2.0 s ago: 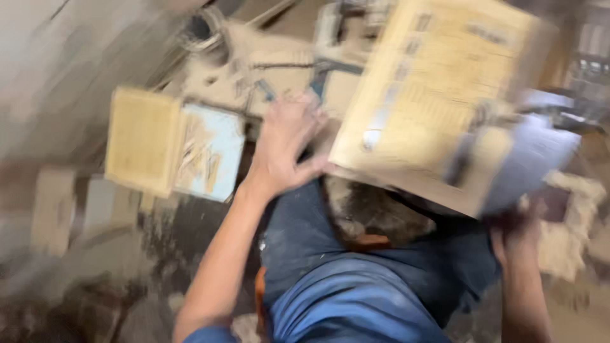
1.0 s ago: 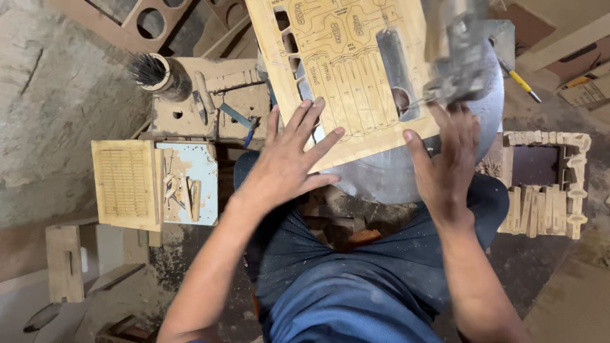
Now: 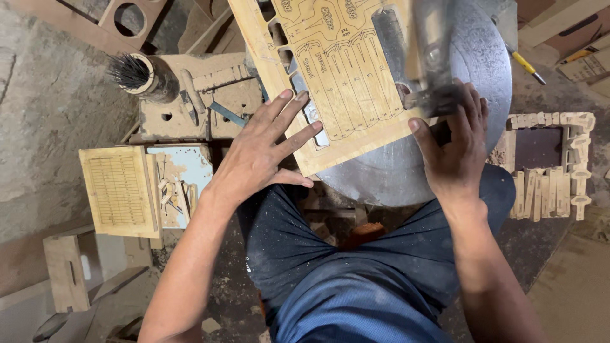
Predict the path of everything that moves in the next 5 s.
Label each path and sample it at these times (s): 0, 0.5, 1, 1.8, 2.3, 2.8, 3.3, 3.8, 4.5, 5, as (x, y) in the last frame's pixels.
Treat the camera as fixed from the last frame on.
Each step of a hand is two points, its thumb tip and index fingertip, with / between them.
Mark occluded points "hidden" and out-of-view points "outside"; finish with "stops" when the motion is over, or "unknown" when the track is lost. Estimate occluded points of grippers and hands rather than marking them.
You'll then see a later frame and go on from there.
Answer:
patterned wooden board with cutouts: (338, 59) (336, 61) (335, 63) (307, 100) (315, 112) (315, 111) (319, 125) (324, 143) (362, 172) (396, 181)
left hand: (309, 190)/(322, 124) (306, 190)/(321, 125) (314, 195)/(321, 129) (396, 94)/(411, 53) (389, 89)/(399, 48) (390, 96)/(394, 49) (391, 95)/(383, 46) (389, 103)/(404, 62) (393, 111)/(412, 77) (393, 112)/(395, 69)
right hand: (409, 122)/(432, 104) (411, 119)/(431, 103) (408, 119)/(432, 101) (401, 131)/(430, 90) (400, 141)/(421, 103) (401, 139)/(418, 96) (407, 133)/(421, 110) (417, 161)/(426, 133) (473, 142)/(492, 116) (428, 252)/(443, 221)

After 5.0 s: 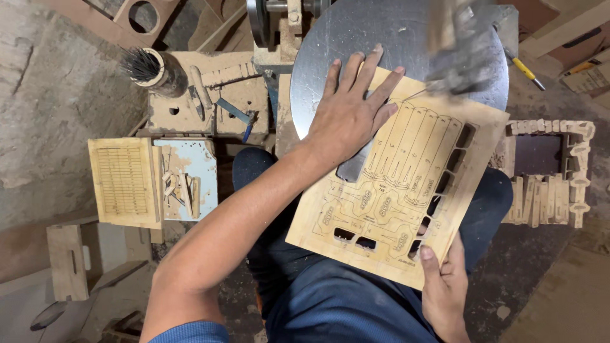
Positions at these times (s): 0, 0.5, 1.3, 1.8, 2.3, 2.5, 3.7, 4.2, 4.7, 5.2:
patterned wooden board with cutouts: (396, 179) (410, 173) (419, 167) (419, 165) (418, 162) (420, 159) (421, 149) (421, 146) (422, 143) (424, 136)
left hand: (395, 110)/(398, 70) (392, 109)/(387, 69) (391, 107)/(383, 67) (391, 104)/(381, 64) (391, 99)/(384, 61) (391, 96)/(383, 59) (392, 86)/(384, 47) (393, 80)/(385, 40) (394, 75)/(385, 34) (394, 69)/(386, 29)
right hand: (426, 249)/(442, 221) (458, 228)/(482, 204) (480, 213)/(497, 190) (483, 208)/(497, 185) (480, 207)/(495, 184) (484, 202)/(497, 180) (486, 192)/(500, 169) (485, 188)/(502, 164) (486, 184)/(504, 159) (486, 177)/(504, 153)

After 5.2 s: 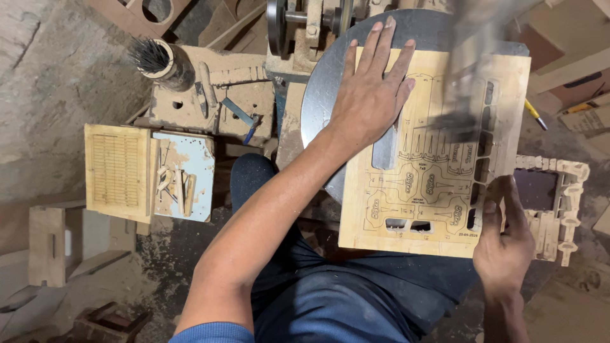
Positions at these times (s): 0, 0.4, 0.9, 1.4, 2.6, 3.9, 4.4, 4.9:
patterned wooden board with cutouts: (434, 152) (435, 148) (433, 146) (431, 144) (431, 136) (434, 115) (433, 104) (416, 102)
left hand: (413, 83)/(409, 42) (412, 79)/(408, 38) (412, 76)/(409, 34) (413, 72)/(411, 30) (414, 63)/(410, 20) (399, 100)/(385, 60) (397, 118)/(414, 77) (391, 147)/(417, 98)
right hand: (490, 200)/(509, 177) (492, 195)/(511, 173) (490, 195)/(509, 172) (491, 195)/(511, 172) (490, 191)/(512, 167) (410, 209)/(440, 183) (443, 197)/(479, 173) (461, 187)/(500, 161)

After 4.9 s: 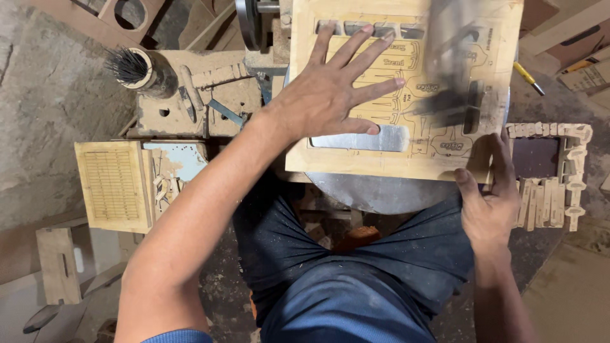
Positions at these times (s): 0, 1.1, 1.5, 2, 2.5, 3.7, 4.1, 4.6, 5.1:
patterned wooden board with cutouts: (402, 86) (382, 82) (381, 81) (375, 82) (372, 88) (370, 78) (370, 64) (379, 51) (386, 53)
left hand: (380, 136)/(402, 81) (378, 131)/(385, 79) (382, 132)/(384, 79) (382, 132)/(386, 93) (379, 131)/(379, 93) (382, 126)/(372, 85) (353, 130)/(343, 100) (353, 149)/(347, 133) (255, 120)/(272, 113)
right hand: (459, 168)/(498, 137) (473, 143)/(496, 112) (420, 153)/(464, 115) (419, 146)/(465, 100) (423, 136)/(456, 115) (425, 123)/(456, 82) (426, 115)/(454, 67) (438, 112)/(474, 67) (476, 70)/(471, 64)

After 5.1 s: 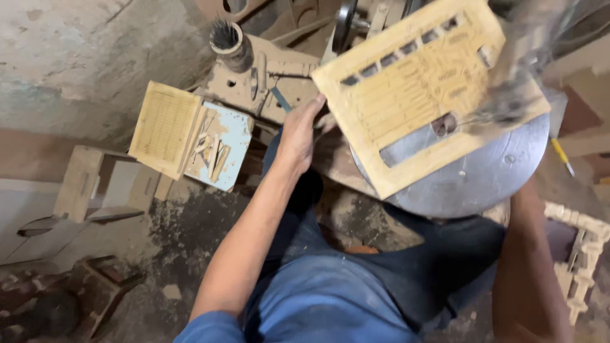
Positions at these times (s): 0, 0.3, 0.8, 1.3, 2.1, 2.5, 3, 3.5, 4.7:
patterned wooden board with cutouts: (429, 91) (426, 95) (410, 88) (438, 124) (396, 84) (395, 97) (388, 84) (389, 85) (384, 87)
left hand: (315, 100)/(328, 102) (321, 116)/(328, 99) (361, 144)/(353, 119) (206, 156)/(190, 158) (387, 176)/(391, 130) (386, 183)/(391, 141) (336, 172)/(369, 125) (338, 167)/(371, 121) (340, 172)/(373, 123)
right hand: (494, 132)/(491, 129) (388, 235)/(373, 218) (415, 187)/(394, 182) (465, 223)/(436, 212) (464, 174)/(471, 159) (443, 181)/(467, 164) (424, 150)/(453, 133) (426, 145)/(456, 128) (428, 145)/(454, 135)

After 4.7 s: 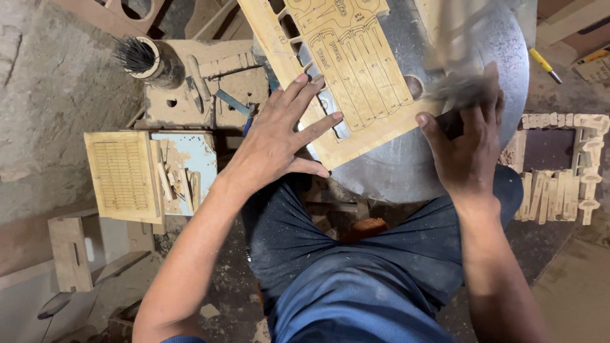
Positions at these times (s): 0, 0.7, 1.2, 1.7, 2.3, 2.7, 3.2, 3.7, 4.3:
patterned wooden board with cutouts: (348, 48) (335, 62) (323, 88) (323, 115) (326, 128) (326, 130) (339, 149) (365, 162) (397, 163)
left hand: (323, 180)/(343, 116) (358, 179)/(351, 114) (410, 104)/(430, 49) (398, 96)/(408, 39) (389, 100)/(388, 41) (389, 101)/(385, 41) (394, 108)/(394, 48) (397, 115)/(418, 80) (399, 113)/(405, 69)
right hand: (416, 118)/(444, 95) (409, 124)/(440, 94) (422, 121)/(438, 98) (415, 164)/(429, 132) (430, 154)/(432, 128) (429, 154)/(433, 128) (443, 142)/(445, 130) (484, 130)/(515, 105) (430, 247)/(454, 219)

